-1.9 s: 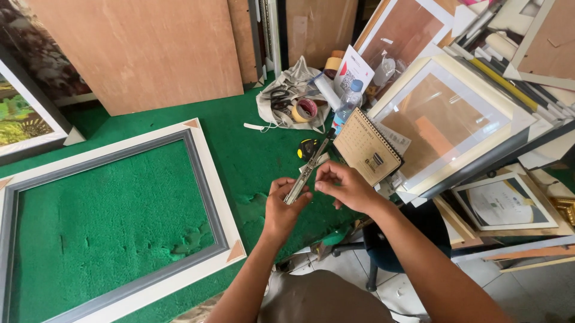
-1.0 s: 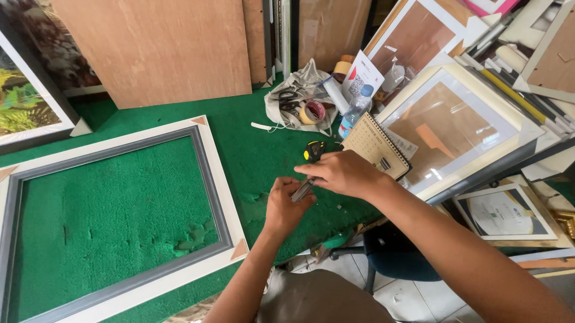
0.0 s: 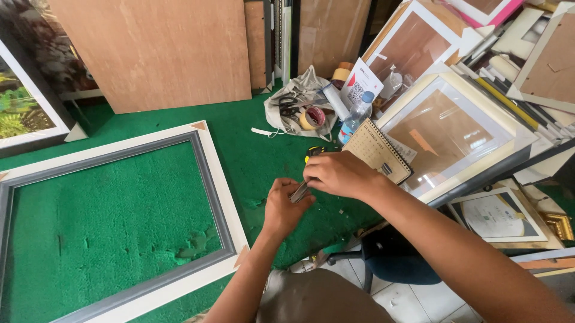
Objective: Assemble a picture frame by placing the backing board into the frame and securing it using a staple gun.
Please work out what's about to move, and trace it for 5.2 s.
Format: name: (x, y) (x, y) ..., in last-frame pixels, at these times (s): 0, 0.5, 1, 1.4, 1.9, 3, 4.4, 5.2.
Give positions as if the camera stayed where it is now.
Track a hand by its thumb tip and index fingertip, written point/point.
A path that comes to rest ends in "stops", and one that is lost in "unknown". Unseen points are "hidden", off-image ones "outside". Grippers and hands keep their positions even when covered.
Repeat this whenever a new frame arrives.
metal staple gun: (302, 189) (287, 186) (239, 179) (218, 194) (206, 169) (224, 172) (218, 181) (215, 181)
left hand: (312, 199)/(305, 194) (296, 198)/(292, 193) (245, 202)/(243, 195) (229, 205)/(226, 199) (217, 201)/(207, 194) (229, 196)/(225, 192) stops
right hand: (308, 182)/(314, 181) (295, 181)/(292, 173) (238, 188)/(237, 186) (221, 194)/(224, 190) (204, 179)/(206, 178) (222, 174)/(222, 173) (218, 180)/(215, 177) (213, 173)/(217, 173)

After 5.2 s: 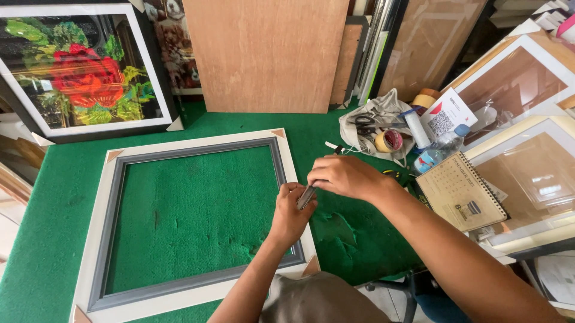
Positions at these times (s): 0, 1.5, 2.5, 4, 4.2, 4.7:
metal staple gun: (309, 190) (305, 192) (306, 178) (290, 203) (280, 215) (237, 218)
left hand: (314, 204)/(312, 198) (310, 204)/(308, 200) (307, 199)/(304, 195) (284, 222)/(285, 212) (274, 231)/(277, 220) (233, 230)/(237, 225)
right hand: (313, 184)/(315, 184) (312, 187)/(315, 188) (325, 177)/(309, 176) (327, 166)/(312, 177) (318, 192)/(292, 208) (266, 217)/(276, 202)

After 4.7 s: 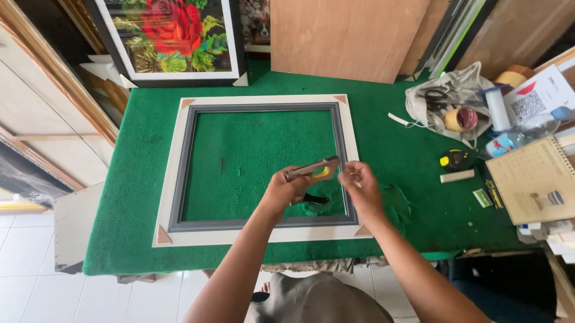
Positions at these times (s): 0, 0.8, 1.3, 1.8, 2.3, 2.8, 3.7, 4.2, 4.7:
metal staple gun: (312, 172) (374, 234) (369, 232) (362, 230) (362, 231) (357, 230) (358, 234) (303, 240) (290, 234)
left hand: (308, 183)/(310, 179) (328, 260)/(328, 227) (335, 265)/(332, 228) (335, 266)/(332, 228) (335, 265)/(332, 229) (334, 266)/(330, 229) (325, 267)/(320, 230) (277, 272)/(268, 232) (271, 270)/(264, 234)
right hand: (340, 175)/(348, 163) (377, 245)/(374, 227) (366, 249)/(376, 243) (358, 243)/(367, 236) (360, 241)/(370, 239) (355, 240)/(367, 237) (348, 236)/(353, 242) (295, 255)/(314, 253) (282, 247)/(300, 243)

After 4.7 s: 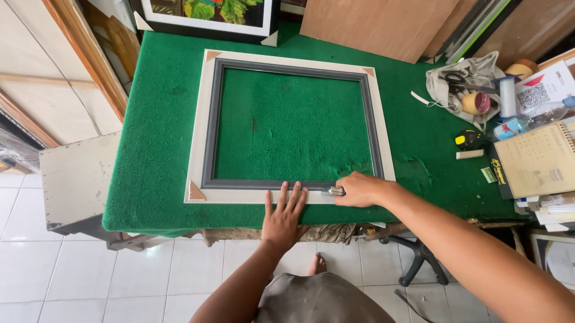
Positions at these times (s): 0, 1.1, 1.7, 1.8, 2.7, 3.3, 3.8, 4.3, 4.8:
metal staple gun: (337, 191) (364, 195) (307, 193) (295, 191) (278, 190) (279, 184) (274, 188) (219, 190) (205, 192)
left hand: (310, 227)/(306, 191) (313, 227)/(310, 190) (267, 230)/(270, 193) (255, 229)/(258, 191) (245, 227)/(248, 189) (243, 228)/(248, 189) (234, 234)/(231, 189) (205, 231)/(199, 186) (200, 232)/(196, 187)
right hand: (331, 202)/(344, 200) (360, 201)/(365, 204) (304, 205)/(317, 204) (291, 205)/(306, 203) (271, 200)/(287, 200) (276, 192)/(293, 193) (268, 199)/(276, 197) (207, 205)/(231, 200) (193, 203)/(218, 199)

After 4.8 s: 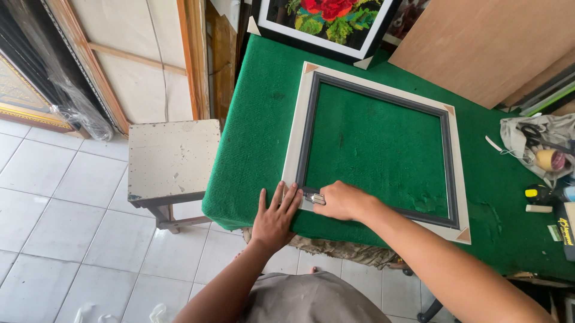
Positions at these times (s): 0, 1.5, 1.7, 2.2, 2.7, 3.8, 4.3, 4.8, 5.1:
metal staple gun: (317, 199) (350, 197) (344, 198) (345, 196) (345, 197) (516, 222) (522, 229) stops
left hand: (291, 234)/(302, 192) (311, 207)/(307, 200) (309, 199)/(303, 194) (303, 197)/(303, 197) (324, 170)/(322, 170) (465, 208)/(454, 209) (451, 195)/(442, 185) (396, 171)/(384, 155) (342, 144)/(329, 121)
right hand: (310, 209)/(324, 208) (338, 208)/(351, 205) (335, 214)/(351, 198) (332, 213)/(351, 196) (334, 214)/(352, 197) (497, 224)/(515, 224) (494, 208)/(516, 199) (450, 181)/(467, 164) (441, 168)/(460, 152)

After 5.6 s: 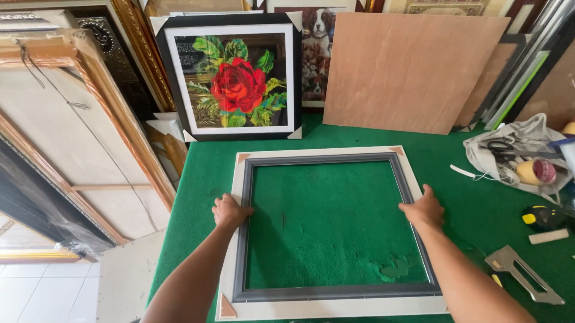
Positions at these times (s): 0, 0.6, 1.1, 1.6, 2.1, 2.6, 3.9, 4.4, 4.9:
white and grey picture frame: (328, 222) (308, 147) (256, 64) outside (338, 47) (331, 196) (338, 218) stops
left hand: (254, 212)/(229, 200) (224, 82)/(183, 93) outside outside (145, 152)/(165, 157) (230, 225)/(224, 245) (345, 316)/(330, 282) (346, 319)/(332, 285) outside/(403, 308)
right hand: (401, 203)/(426, 188) (415, 168)/(443, 155) (489, 43)/outside outside (544, 42)/(555, 59) (431, 210)/(457, 220) (386, 282)/(392, 255) (392, 286)/(400, 257) (485, 299)/(516, 278)

